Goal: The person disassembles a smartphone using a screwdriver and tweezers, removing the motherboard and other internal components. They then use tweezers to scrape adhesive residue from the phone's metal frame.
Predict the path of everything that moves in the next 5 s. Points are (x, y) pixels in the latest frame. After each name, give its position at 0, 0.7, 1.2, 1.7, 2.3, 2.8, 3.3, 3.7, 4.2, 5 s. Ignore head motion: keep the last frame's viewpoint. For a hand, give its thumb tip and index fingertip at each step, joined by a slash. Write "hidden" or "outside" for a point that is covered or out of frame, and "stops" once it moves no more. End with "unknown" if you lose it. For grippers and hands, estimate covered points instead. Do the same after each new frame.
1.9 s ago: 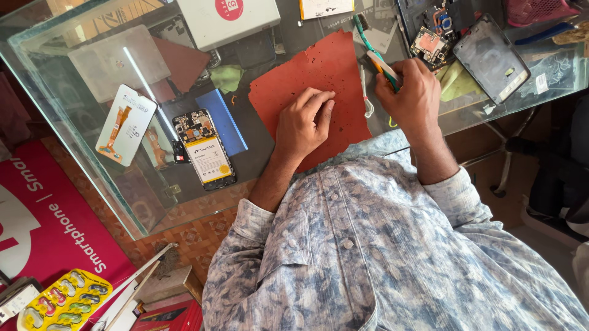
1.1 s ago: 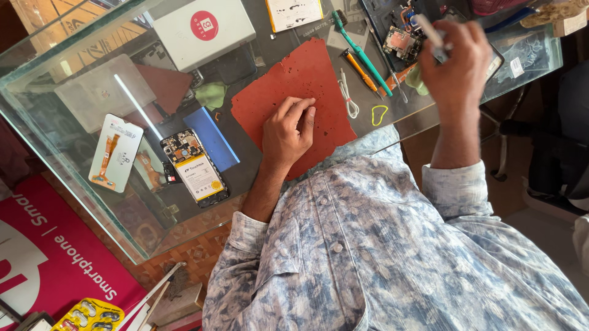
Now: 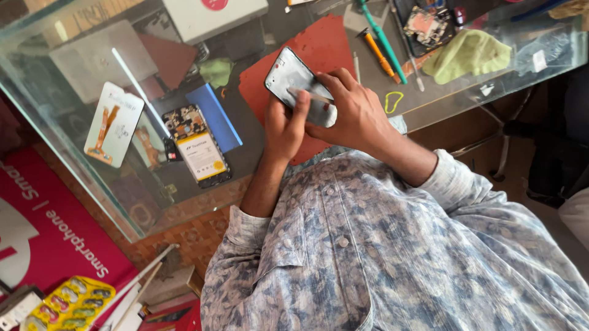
metal tweezers: (311, 96) (311, 91) (315, 104) (309, 126) (304, 122) (302, 123) (300, 123) (299, 120) (298, 117) (295, 110)
phone metal frame: (299, 87) (253, 124) (244, 114) (236, 90) (242, 74) (245, 71) (248, 71) (250, 70) stops
left hand: (306, 96)/(308, 89) (263, 104)/(251, 84) (262, 106)/(241, 84) (247, 105)/(246, 82) (253, 103)/(248, 82) stops
right hand: (308, 126)/(317, 73) (294, 91)/(297, 85) (295, 97)/(301, 96) (295, 118)/(298, 114) (289, 115)/(292, 111) (287, 114)/(290, 108) (284, 111)/(289, 109) (283, 110)/(287, 106) (280, 104)/(286, 105) (276, 100)/(282, 97)

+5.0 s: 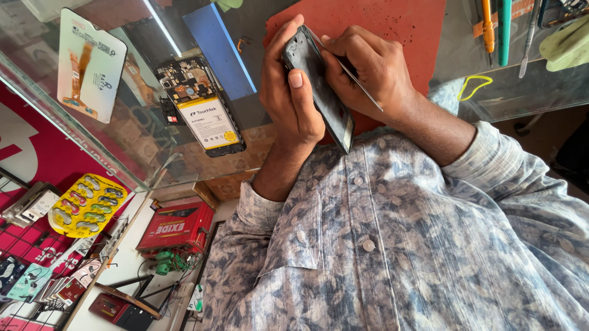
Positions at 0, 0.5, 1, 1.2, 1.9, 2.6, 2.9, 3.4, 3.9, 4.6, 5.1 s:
metal tweezers: (350, 74) (347, 77) (355, 80) (358, 83) (364, 91) (360, 90) (359, 89) (355, 82) (356, 83) (357, 73) (356, 76)
right hand: (323, 55)/(333, 53) (324, 56)/(334, 53) (329, 55)/(344, 59) (334, 60)/(348, 63) (339, 66)/(355, 75) (337, 66)/(352, 73) (336, 67)/(348, 69) (335, 65)/(350, 68) (331, 61)/(348, 65) (326, 50)/(338, 48) (326, 53)/(337, 53)

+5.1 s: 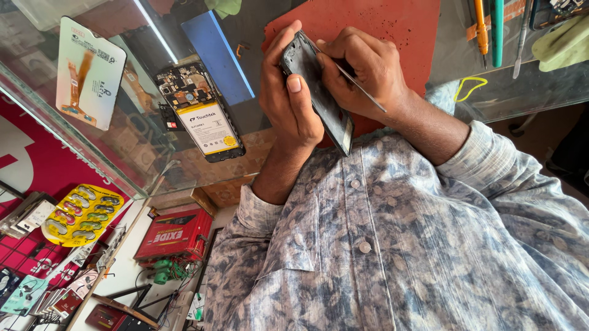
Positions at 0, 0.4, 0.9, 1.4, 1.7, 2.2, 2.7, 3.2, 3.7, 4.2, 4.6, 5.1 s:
metal tweezers: (351, 78) (352, 76) (356, 63) (367, 70) (363, 64) (360, 56) (361, 61) (358, 61) (361, 66) (364, 68) (362, 69) (367, 77)
phone metal frame: (318, 91) (323, 89) (326, 82) (329, 90) (327, 92) (330, 87) (329, 85) (331, 90) (331, 89) (333, 91) (331, 86) (329, 82)
left hand: (292, 78)/(287, 32) (306, 76)/(290, 28) (321, 66)/(308, 22) (326, 68)/(317, 28) (325, 66)/(312, 15) (318, 62)/(310, 17) (318, 59)/(308, 14) (318, 62)/(309, 17) (318, 68)/(311, 19) (320, 64)/(316, 16) (317, 61)/(312, 11) (316, 56)/(311, 6)
right hand: (321, 57)/(332, 56) (322, 55)/(337, 54) (326, 41)/(341, 43) (338, 36)/(353, 46) (339, 38)/(354, 48) (332, 36)/(343, 38) (331, 37)/(351, 43) (331, 41)/(345, 45) (332, 46)/(353, 51) (332, 45)/(349, 47) (334, 47)/(353, 51) (344, 58)/(359, 64)

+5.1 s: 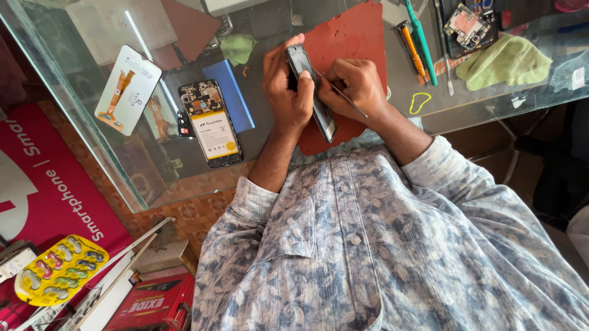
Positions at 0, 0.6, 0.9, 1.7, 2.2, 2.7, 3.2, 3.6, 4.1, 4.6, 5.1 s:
metal tweezers: (341, 94) (353, 105) (354, 113) (350, 113) (350, 113) (355, 117) (350, 116) (352, 113) (351, 108) (358, 114) (370, 128)
phone metal frame: (313, 93) (311, 92) (310, 91) (311, 93) (311, 91) (312, 92) (312, 90) (312, 91) (315, 92) (314, 94) (302, 85)
left hand: (303, 74)/(300, 39) (302, 68)/(291, 39) (300, 67)/(288, 38) (301, 70)/(291, 43) (301, 68)/(292, 43) (302, 68)/(292, 43) (301, 70)/(293, 45) (300, 72)/(294, 44) (305, 71)/(296, 46) (305, 81)/(285, 48) (288, 65)/(284, 41)
right hand: (324, 80)/(335, 84) (336, 93)/(346, 95) (335, 101)/(344, 102) (333, 101)/(341, 100) (333, 102)/(343, 102) (336, 104)/(345, 104) (334, 104)/(342, 101) (334, 100)/(342, 98) (333, 98)/(340, 95) (343, 108)/(350, 96) (356, 117)/(358, 114)

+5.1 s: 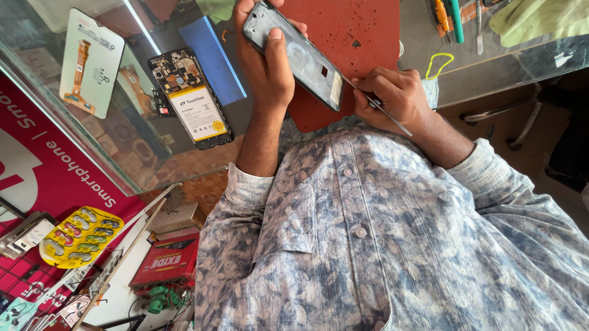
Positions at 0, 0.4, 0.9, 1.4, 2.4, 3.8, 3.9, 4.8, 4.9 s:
metal tweezers: (376, 104) (377, 105) (380, 105) (378, 106) (371, 100) (375, 94) (379, 90) (370, 91) (371, 90)
phone metal frame: (294, 56) (298, 54) (297, 56) (308, 45) stops
left hand: (275, 31)/outside (277, 25)/outside (278, 30)/outside (289, 0)/(285, 2) outside/(276, 22) (291, 5)/(286, 9) (291, 5)/(286, 5) (290, 9)/(286, 1) (293, 9)/outside
right hand: (360, 90)/(363, 87) (359, 87)/(362, 84) (359, 86)/(361, 84) (359, 88)/(361, 84) (354, 81)/(355, 73) (357, 74)/(361, 72) (360, 71)/(367, 70) (351, 71)/(350, 63) (349, 71)/(350, 63)

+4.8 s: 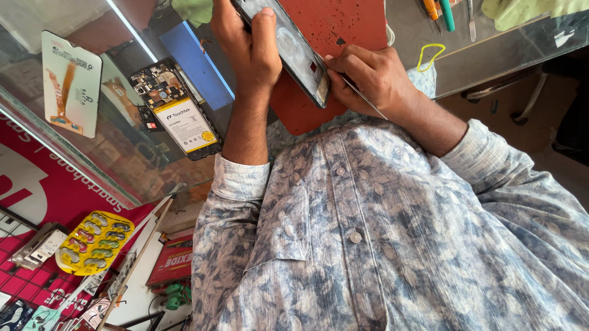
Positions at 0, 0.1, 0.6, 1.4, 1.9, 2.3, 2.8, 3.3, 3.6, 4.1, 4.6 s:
metal tweezers: (355, 89) (355, 89) (353, 74) (354, 73) (354, 76) (357, 79) (375, 83) (372, 72) (372, 71) (371, 75) (369, 75)
phone metal frame: (289, 46) (289, 48) (289, 46) (291, 46) (288, 48) (287, 46) (289, 50) (289, 67) (293, 87) stops
left hand: (261, 12)/(255, 5) (263, 13)/(254, 2) (264, 13)/outside (266, 15)/outside (264, 14)/outside (264, 14)/outside (265, 16)/outside (298, 75)/(230, 19) (340, 98)/(293, 44) (349, 108)/(294, 44) (354, 100)/(306, 40)
right hand: (333, 70)/(330, 62) (331, 71)/(330, 63) (328, 60)/(331, 56) (328, 56)/(334, 56) (329, 60)/(335, 59) (332, 63)/(338, 61) (345, 67)/(354, 70) (347, 56)/(350, 51) (345, 55)/(352, 49) (343, 57)/(347, 51) (343, 53)/(351, 52)

